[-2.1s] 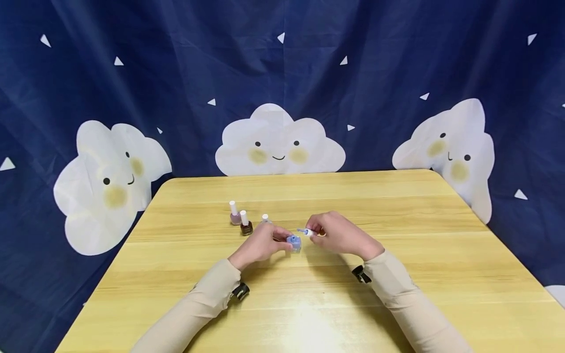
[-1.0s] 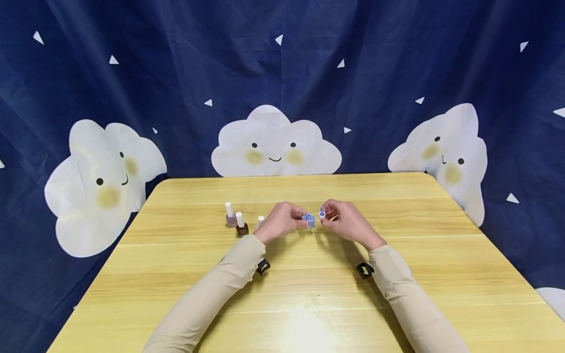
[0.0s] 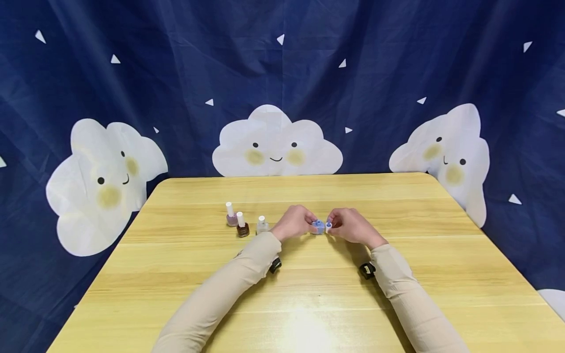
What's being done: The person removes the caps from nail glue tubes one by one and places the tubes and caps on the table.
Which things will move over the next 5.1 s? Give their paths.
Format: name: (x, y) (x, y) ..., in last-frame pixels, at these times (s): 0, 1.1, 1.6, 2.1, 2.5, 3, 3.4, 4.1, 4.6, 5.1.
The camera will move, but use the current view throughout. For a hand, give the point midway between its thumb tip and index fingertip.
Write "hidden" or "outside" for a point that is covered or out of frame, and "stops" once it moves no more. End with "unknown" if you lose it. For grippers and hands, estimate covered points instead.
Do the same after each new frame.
blue nail polish bottle: (318, 227) (329, 225) stops
white cap with blue brush: (328, 227) (339, 224) stops
clear nail polish bottle: (262, 228) (262, 228) (262, 228) (262, 228) (262, 228) (264, 229) (269, 231) (287, 247) (292, 252) (293, 252)
white cap of clear nail polish: (261, 220) (261, 220) (261, 220) (261, 220) (261, 220) (262, 220) (268, 222) (286, 237) (292, 242) (293, 242)
left hand: (316, 229) (328, 226) (324, 221) (277, 204) (257, 218) (262, 225) (264, 231) (283, 247) (289, 252) (290, 253)
right hand: (328, 230) (338, 229) (343, 223) (330, 214) (313, 223) (312, 225) (310, 228) (307, 232) (293, 242) (290, 248)

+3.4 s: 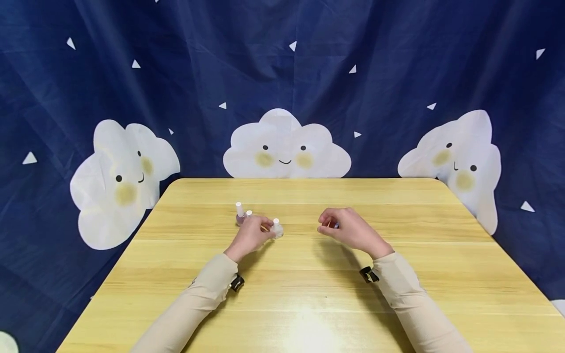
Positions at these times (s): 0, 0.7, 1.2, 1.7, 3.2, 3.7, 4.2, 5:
clear nail polish bottle: (277, 231) (294, 248) (299, 252) stops
white cap of clear nail polish: (276, 223) (294, 238) (300, 242) stops
left hand: (273, 231) (291, 247) (296, 252) stops
right hand: (318, 229) (315, 233) (301, 242) (298, 248) stops

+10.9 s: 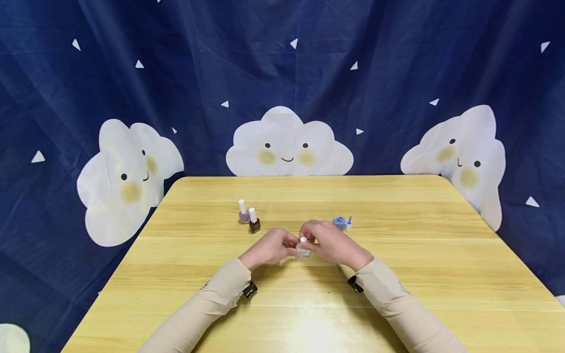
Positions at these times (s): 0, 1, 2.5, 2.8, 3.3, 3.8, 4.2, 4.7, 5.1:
right hand: (298, 246) (298, 245) (298, 244) (298, 244) (298, 244) (299, 244) (302, 245) (305, 245) (312, 244)

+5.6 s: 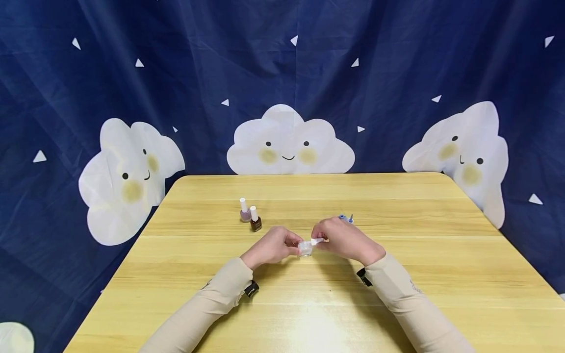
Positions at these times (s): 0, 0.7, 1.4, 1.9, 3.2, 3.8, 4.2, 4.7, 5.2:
clear nail polish bottle: (305, 249) (305, 249) (306, 248) (313, 247) (342, 235) (344, 234) (343, 235) (343, 235) hidden
white cap of clear nail polish: (316, 241) (316, 242) (318, 234) (330, 226) (356, 232) stops
left hand: (302, 252) (302, 251) (302, 251) (310, 250) (340, 236) (339, 240) (316, 236) (263, 236) (247, 227)
right hand: (316, 247) (318, 247) (319, 239) (329, 233) (356, 237) (354, 237) (360, 235) (348, 220) (306, 223)

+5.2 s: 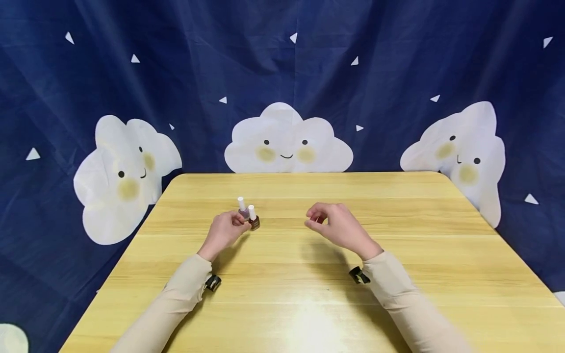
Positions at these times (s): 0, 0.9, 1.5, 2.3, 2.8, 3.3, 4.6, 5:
dark brown nail polish bottle with white cap: (254, 221) (272, 227) (294, 239) (299, 244) stops
left hand: (246, 227) (268, 230) (291, 242) (297, 246) (298, 248) stops
right hand: (305, 223) (297, 228) (296, 232) (295, 236) stops

